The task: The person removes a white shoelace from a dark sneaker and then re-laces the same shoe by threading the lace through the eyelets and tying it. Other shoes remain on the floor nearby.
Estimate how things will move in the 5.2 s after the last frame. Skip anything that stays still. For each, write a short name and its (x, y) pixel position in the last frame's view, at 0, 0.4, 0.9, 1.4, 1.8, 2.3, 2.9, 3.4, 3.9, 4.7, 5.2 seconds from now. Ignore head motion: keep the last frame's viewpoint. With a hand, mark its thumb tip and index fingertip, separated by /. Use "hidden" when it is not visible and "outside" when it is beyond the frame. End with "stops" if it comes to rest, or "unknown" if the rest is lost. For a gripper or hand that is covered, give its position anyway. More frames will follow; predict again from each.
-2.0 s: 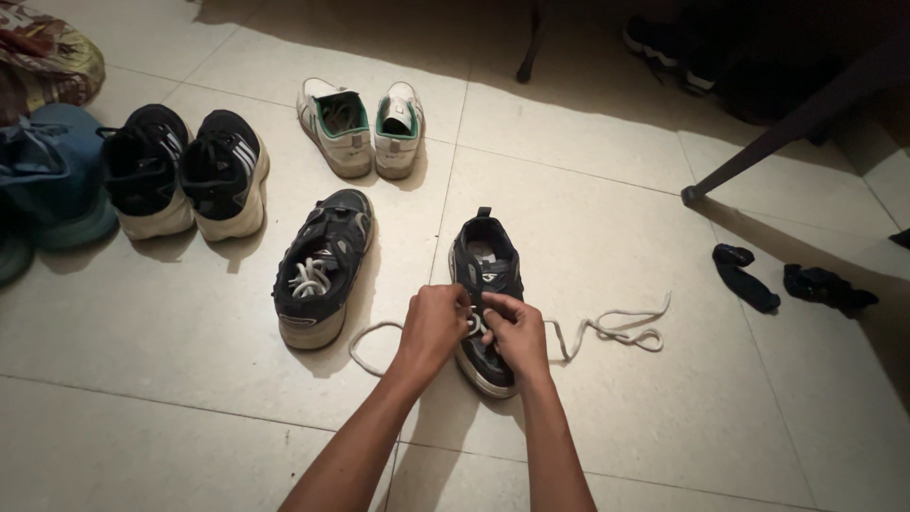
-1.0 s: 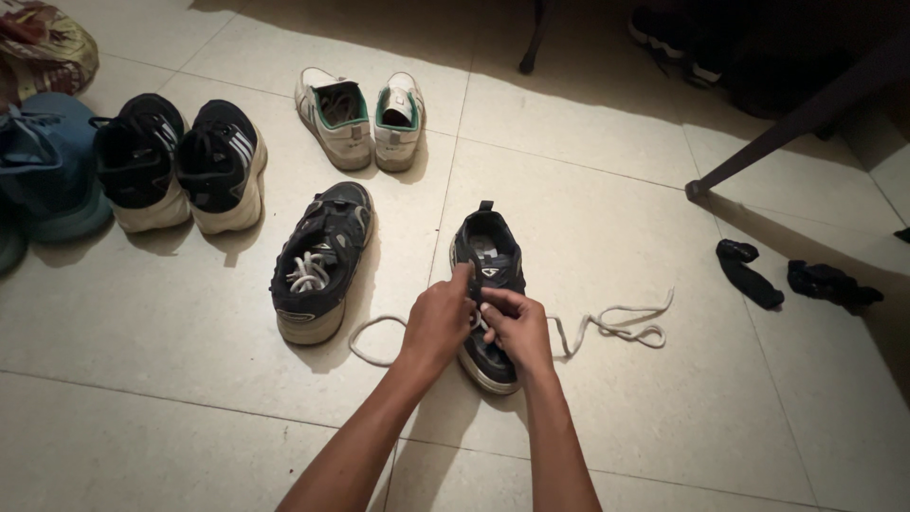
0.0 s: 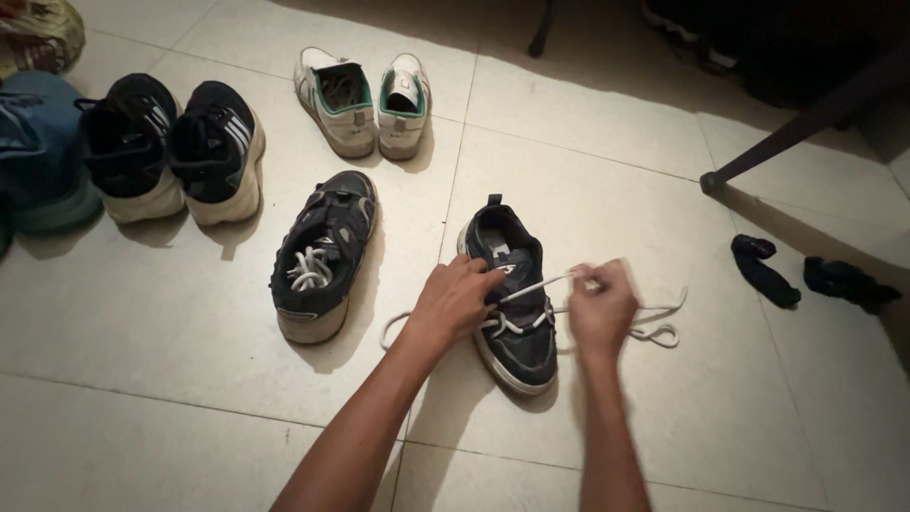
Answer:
dark sneaker with white sole: (509, 300) (500, 310) (472, 314) (468, 314) (466, 322) (466, 322) (471, 319) (470, 321) (467, 319) stops
white shoelace: (515, 321) (509, 331) (483, 331) (477, 333) (474, 349) (466, 355) (484, 345) (494, 339) (496, 335) (490, 334) (479, 326)
left hand: (484, 304)/(498, 279) (458, 305)/(482, 285) (433, 301)/(454, 285) (427, 304)/(452, 279) (459, 166)/(485, 146) (202, 13)/(229, 32) (477, 275)/(476, 271) (488, 301)/(489, 301) (488, 295)/(487, 300) (470, 283)/(480, 263) (421, 278)/(453, 260)
right hand: (581, 272)/(588, 281) (856, 228)/(857, 234) (908, 172)/outside (894, 117)/outside (549, 93)/(575, 89) (523, 256)/(531, 251) (509, 304)/(511, 298) (511, 307)/(506, 299) (510, 308)/(505, 297) (510, 302)/(508, 299) (710, 271)/(709, 269)

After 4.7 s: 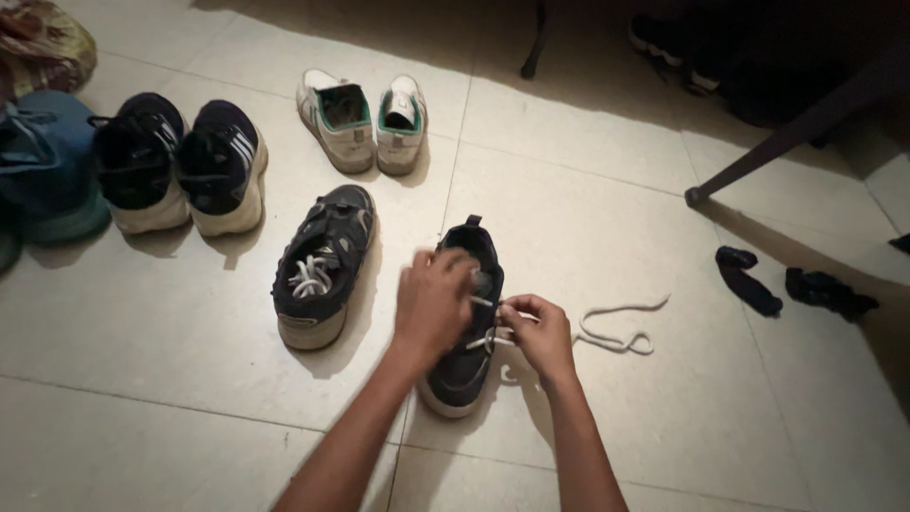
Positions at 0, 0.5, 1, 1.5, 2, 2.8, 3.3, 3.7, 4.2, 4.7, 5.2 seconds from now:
left hand: (467, 288)/(476, 269) (420, 284)/(451, 267) (436, 284)/(460, 269) (448, 284)/(456, 270) (445, 287)/(457, 270) (443, 291)/(450, 276) (445, 294)/(441, 277) (446, 289)/(442, 287) (454, 279)/(456, 277) (484, 284)/(478, 281) (478, 285)/(477, 283)
right hand: (505, 307)/(503, 305) (694, 279)/(693, 277) (793, 220)/(791, 217) (522, 269)/(522, 264) (526, 279)/(529, 275) (488, 295)/(486, 290) (505, 293)/(503, 287) (501, 294)/(501, 289) (559, 286)/(557, 285) (529, 295)/(529, 292) (537, 287)/(539, 283)

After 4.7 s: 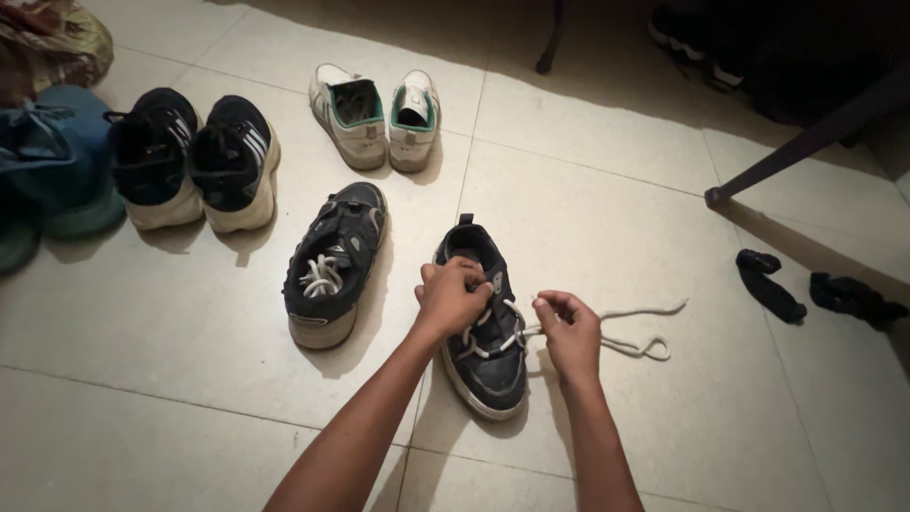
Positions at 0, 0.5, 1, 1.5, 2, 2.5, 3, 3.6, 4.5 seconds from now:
left hand: (491, 290)/(486, 286) (485, 290)/(484, 287) (478, 297)/(482, 276) (471, 331)/(457, 311) (462, 328)/(453, 317) (475, 332)/(463, 304) (456, 329)/(447, 327) (451, 329)/(438, 324) (449, 298)/(476, 282)
right hand: (537, 301)/(538, 298) (547, 294)/(549, 289) (536, 290)/(540, 283) (500, 292)/(517, 281) (512, 292)/(518, 292) (521, 301)/(525, 289) (516, 290)/(524, 281) (519, 291)/(526, 285) (538, 302)/(532, 300)

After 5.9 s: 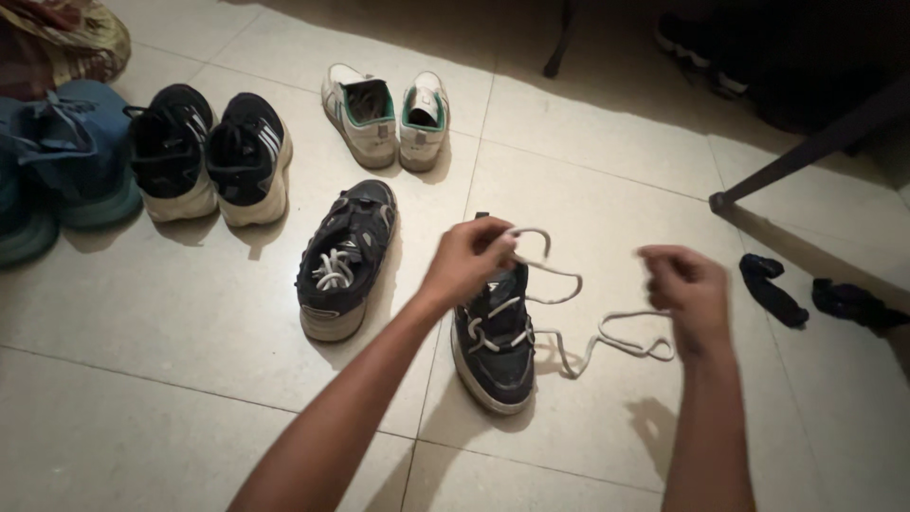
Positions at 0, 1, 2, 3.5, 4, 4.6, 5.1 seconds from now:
white shoelace: (518, 333) (537, 340) (534, 337) (521, 341) (528, 346) (519, 348) (506, 349)
left hand: (513, 238)/(517, 234) (521, 286)/(514, 289) (503, 289)/(503, 281) (492, 289)/(502, 288) (516, 300)/(515, 304) (503, 290)/(515, 282) (441, 173)/(438, 170)
right hand: (645, 256)/(633, 257) (599, 268)/(585, 274) (580, 289)/(579, 288) (538, 291)/(545, 292) stops

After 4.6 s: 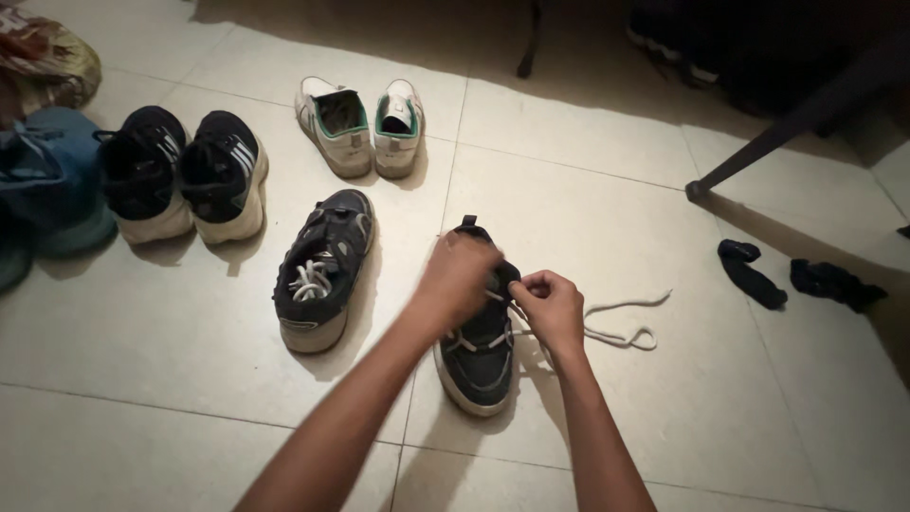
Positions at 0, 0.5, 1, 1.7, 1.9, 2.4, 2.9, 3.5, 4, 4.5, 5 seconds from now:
dark sneaker with white sole: (475, 319) (478, 316) (479, 320) (477, 320) (476, 321) (479, 317) (478, 320) (479, 316) (482, 316) (487, 317) (507, 311)
white shoelace: (498, 338) (483, 340) (483, 346) (463, 342) (461, 342) (480, 337) (475, 339) (460, 323) (468, 328) (471, 325) (481, 318)
left hand: (478, 281)/(489, 273) (405, 168)/(403, 165) (544, 203)/(551, 191) (453, 153)/(449, 135) (449, 188)/(454, 173) (456, 335)/(436, 319) (459, 320)/(439, 300) (446, 322)/(432, 321) (452, 312)/(452, 311) (459, 318)/(453, 315) (452, 297)/(445, 276)
right hand: (517, 286)/(523, 289) (516, 282)/(523, 284) (497, 275)/(495, 272) (470, 302)/(480, 241) (466, 306)/(473, 249) (487, 305)/(481, 254) (478, 279)/(483, 250) (464, 307)/(471, 257) (470, 303)/(485, 255) (471, 304)/(486, 266) (492, 302)/(507, 269)

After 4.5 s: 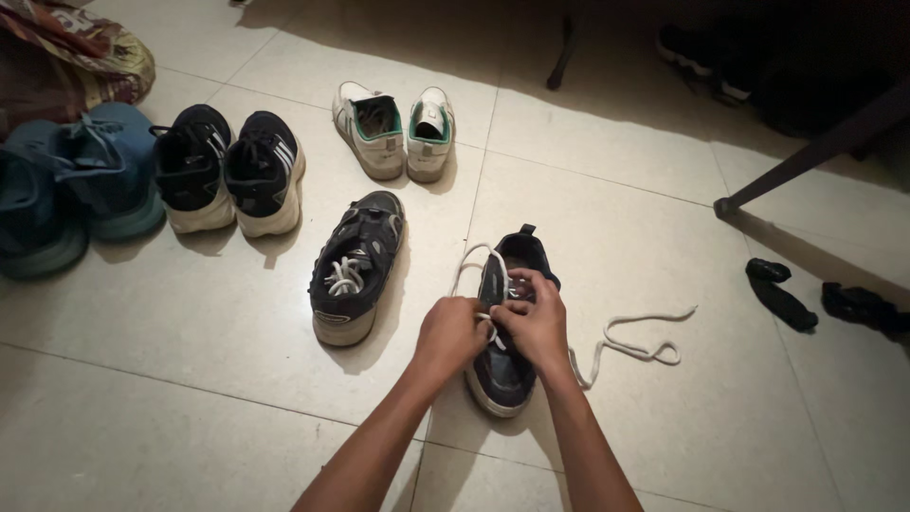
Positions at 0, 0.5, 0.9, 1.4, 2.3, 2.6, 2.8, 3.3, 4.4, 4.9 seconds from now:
dark sneaker with white sole: (509, 323) (529, 318) (529, 323) (519, 325) (538, 320) (527, 318) (517, 316) stops
white shoelace: (493, 330) (505, 323) (507, 330) (508, 339) (566, 346) (550, 345) (544, 342) (557, 344) (550, 339) (544, 343)
left hand: (482, 322)/(476, 319) (477, 301)/(471, 280) (419, 299)/(428, 292) (484, 313)/(485, 313) (564, 327)/(552, 312) (545, 317)/(540, 307) (536, 314)/(528, 303) (552, 340)/(528, 297) (524, 319)/(524, 303) (526, 323)/(527, 308)
right hand: (494, 310)/(510, 273) (514, 309)/(530, 277) (517, 312)/(534, 282) (504, 314)/(518, 289) (630, 314)/(652, 312) (643, 328)/(642, 326) (622, 305)/(633, 290) (631, 291)/(616, 283) (577, 316)/(576, 317) (550, 326)/(553, 322)

